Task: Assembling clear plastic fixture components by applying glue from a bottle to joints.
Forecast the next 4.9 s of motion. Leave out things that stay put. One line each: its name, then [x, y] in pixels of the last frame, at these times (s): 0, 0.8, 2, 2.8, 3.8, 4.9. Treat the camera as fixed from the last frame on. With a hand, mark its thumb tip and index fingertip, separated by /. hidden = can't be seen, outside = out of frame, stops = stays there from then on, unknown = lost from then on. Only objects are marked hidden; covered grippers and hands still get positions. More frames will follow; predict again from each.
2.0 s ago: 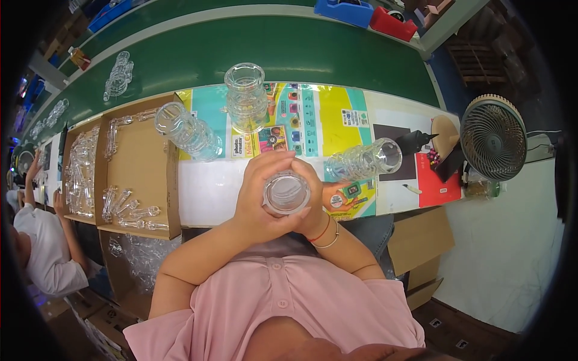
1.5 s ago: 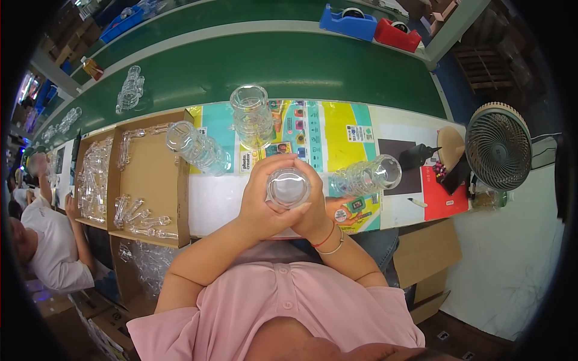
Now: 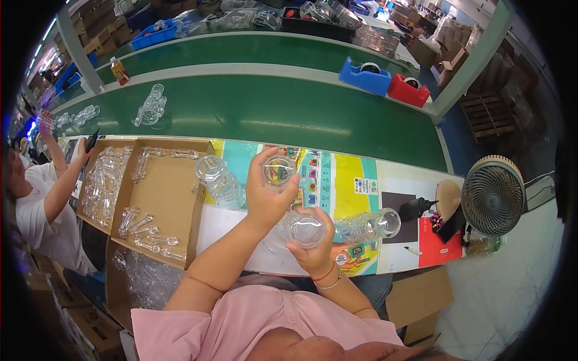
clear ribbed fixture body: [278, 173] [282, 182] [280, 186] [284, 167] [275, 166] [280, 160]
left hand: [296, 177]/[275, 150] [299, 187]/[279, 159] [300, 198]/[280, 165] [291, 179]/[266, 147] [285, 179]/[263, 149] [289, 173]/[264, 147]
right hand: [281, 246]/[317, 209] [285, 250]/[320, 208] [296, 258]/[331, 211] [288, 240]/[327, 206] [278, 243]/[314, 206] [290, 238]/[324, 200]

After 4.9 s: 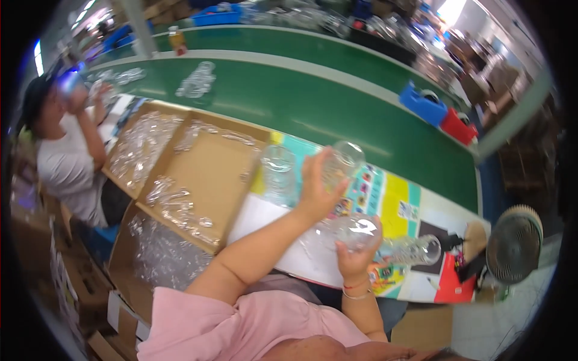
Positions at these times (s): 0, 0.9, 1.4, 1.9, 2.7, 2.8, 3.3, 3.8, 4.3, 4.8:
clear ribbed fixture body: [348, 233] [349, 235] [351, 235] [352, 234] [351, 234] [355, 236] [351, 235] [352, 236] [355, 237] [360, 239]
left hand: [345, 181]/[326, 151] [344, 177]/[326, 149] [353, 188]/[341, 153] [353, 191]/[343, 156] [349, 189]/[327, 153] [353, 188]/[333, 151] [346, 187]/[335, 155] [352, 195]/[358, 167] [354, 195]/[364, 174] [358, 216]/[364, 195]
right hand: [334, 246]/[374, 216] [348, 245]/[383, 216] [347, 248]/[384, 219] [348, 248]/[383, 218] [346, 249]/[381, 219] [349, 250]/[383, 219] [347, 249]/[381, 218] [347, 250]/[381, 218] stops

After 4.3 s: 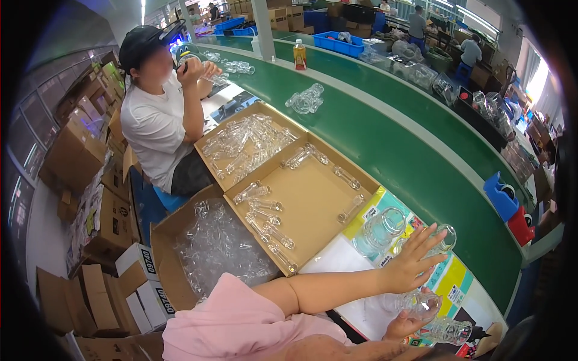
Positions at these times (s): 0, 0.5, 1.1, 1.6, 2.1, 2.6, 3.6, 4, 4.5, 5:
clear ribbed fixture body: [380, 232] [380, 232] [380, 232] [389, 241] [397, 256] [395, 251] [382, 272] [383, 269] [386, 258] [385, 253]
left hand: [429, 268]/[446, 254] [429, 288]/[443, 273] [389, 237]/[399, 227] [401, 252]/[391, 217] [405, 271]/[400, 233] [406, 266]/[397, 230] [388, 291]/[390, 251] [386, 287]/[388, 248] [372, 257]/[382, 234] [386, 271]/[384, 233]
right hand: [402, 313]/[438, 297] [401, 317]/[436, 296] [392, 308]/[430, 291] [388, 304]/[427, 290] [392, 307]/[430, 290] stops

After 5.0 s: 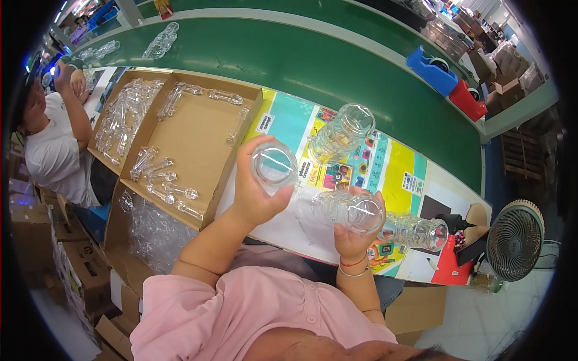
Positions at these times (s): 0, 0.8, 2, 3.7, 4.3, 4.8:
clear ribbed fixture body: [274, 167] [274, 153] [272, 151] [276, 164] stops
left hand: [289, 187]/[270, 141] [301, 157]/[266, 123] [295, 146]/[265, 113] [165, 201]/[157, 199] [172, 243]/[168, 238] [183, 242]/[176, 234]
right hand: [331, 229]/[375, 191] [329, 221]/[374, 186] [328, 216]/[373, 183] [327, 262]/[355, 258] [272, 252]/[261, 249] [327, 262]/[354, 273]

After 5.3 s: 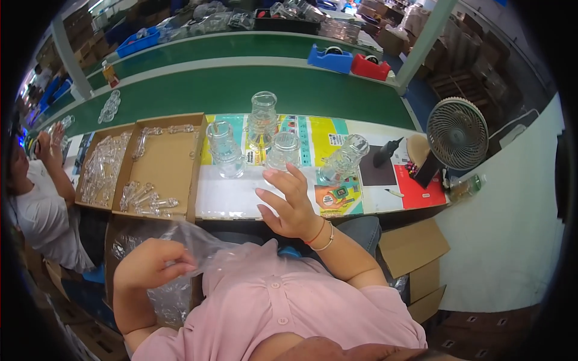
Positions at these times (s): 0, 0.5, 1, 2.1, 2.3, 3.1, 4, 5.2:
clear ribbed fixture body: [282, 154] [277, 150] [292, 141] [298, 143] stops
clear plastic bag: [212, 251] [249, 223] [239, 213] [216, 191] [203, 173] [199, 180] [194, 179] [189, 200]
left hand: [187, 268]/[184, 267] [224, 225]/[228, 221] [217, 215]/[226, 213] [205, 173]/[204, 159] [213, 152]/[203, 117] [209, 146]/[211, 125] [212, 159]/[210, 127] [208, 163]/[219, 130]
right hand: [263, 206]/[261, 191] [266, 161]/[292, 129] [277, 154]/[296, 128] [251, 168]/[247, 163] [242, 144]/[243, 125] [220, 147]/[222, 124] [220, 153]/[221, 129] [227, 163]/[226, 141]

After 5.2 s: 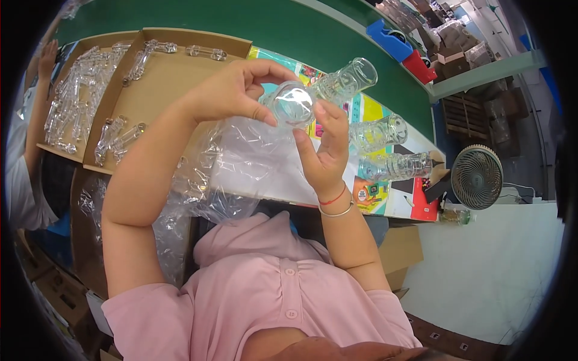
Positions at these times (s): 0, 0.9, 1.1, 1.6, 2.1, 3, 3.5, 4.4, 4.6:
clear ribbed fixture body: [287, 106] [287, 103] [281, 107] [278, 106] [267, 107] [171, 123] [178, 101] [194, 98] [194, 95]
clear plastic bag: [221, 173] [225, 176] [224, 178] [231, 173] [236, 171] [182, 149] [177, 144] stops
left hand: [271, 128]/[292, 81] [279, 115]/[290, 65] [283, 113]/[292, 65] [274, 114]/[276, 79] [258, 115]/[267, 77] [123, 93]/[166, 47] [127, 64]/[180, 45] [152, 68]/[210, 46] [146, 67]/[211, 37]
right hand: [295, 134]/[314, 108] [302, 181]/[320, 156] [290, 190]/[301, 166] [283, 201]/[284, 185] [279, 205]/[275, 186] [276, 207]/[272, 194] [281, 204]/[278, 194] stops

